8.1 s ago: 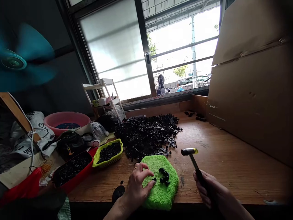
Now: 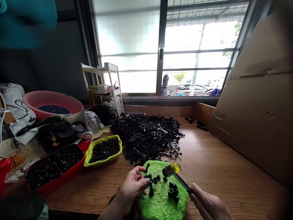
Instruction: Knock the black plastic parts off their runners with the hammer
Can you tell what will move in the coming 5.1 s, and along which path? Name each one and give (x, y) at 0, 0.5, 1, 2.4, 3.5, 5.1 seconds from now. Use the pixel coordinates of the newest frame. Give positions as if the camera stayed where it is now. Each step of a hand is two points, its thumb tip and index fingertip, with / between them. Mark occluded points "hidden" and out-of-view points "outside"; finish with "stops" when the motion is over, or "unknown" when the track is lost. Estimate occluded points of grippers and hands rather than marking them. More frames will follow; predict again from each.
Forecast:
yellow and black hammer: hidden hidden hidden (193, 174) (197, 167) hidden
black plastic runner with parts: (149, 180) (152, 180) (151, 182) (163, 167) (164, 169) (67, 214)
left hand: (151, 176)/(147, 172) (155, 173)/(156, 175) (154, 174)/(154, 176) (164, 162)/(159, 159) (166, 164)/(158, 161) outside/(62, 199)

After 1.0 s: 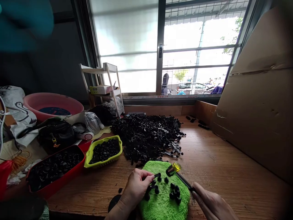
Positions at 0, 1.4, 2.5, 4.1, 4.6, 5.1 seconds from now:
yellow and black hammer: hidden (195, 175) (200, 168) hidden hidden (204, 178)
black plastic runner with parts: (152, 183) (164, 168) (165, 170) (66, 218) hidden hidden
left hand: (155, 175)/(155, 177) (165, 163)/(160, 160) (167, 165)/(159, 162) outside/(61, 203) outside/(44, 215) (139, 159)/(145, 157)

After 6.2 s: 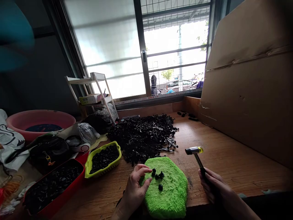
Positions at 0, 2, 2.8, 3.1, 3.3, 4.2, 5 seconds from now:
yellow and black hammer: (200, 163) (200, 161) (201, 162) (201, 162) (201, 162) (164, 165) (166, 157)
black plastic runner with parts: hidden (141, 162) (147, 170) (148, 168) (149, 168) (149, 167) (148, 165)
left hand: (151, 178)/(153, 172) (141, 160)/(140, 158) (147, 165)/(146, 162) (150, 162)/(149, 160) (151, 162)/(150, 160) stops
right hand: (204, 172)/(203, 179) (205, 171)/(204, 178) (205, 172)/(202, 177) (205, 172)/(200, 176) (206, 173)/(200, 176) (171, 171)/(172, 174) (172, 167)/(172, 171)

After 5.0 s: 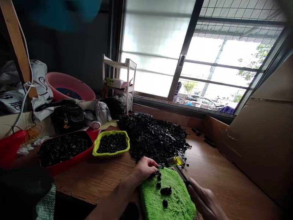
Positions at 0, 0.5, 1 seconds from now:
yellow and black hammer: (181, 173) (184, 176) (190, 189)
right hand: (187, 188)/(185, 191) (190, 192)/(188, 200) (199, 213)/(192, 203)

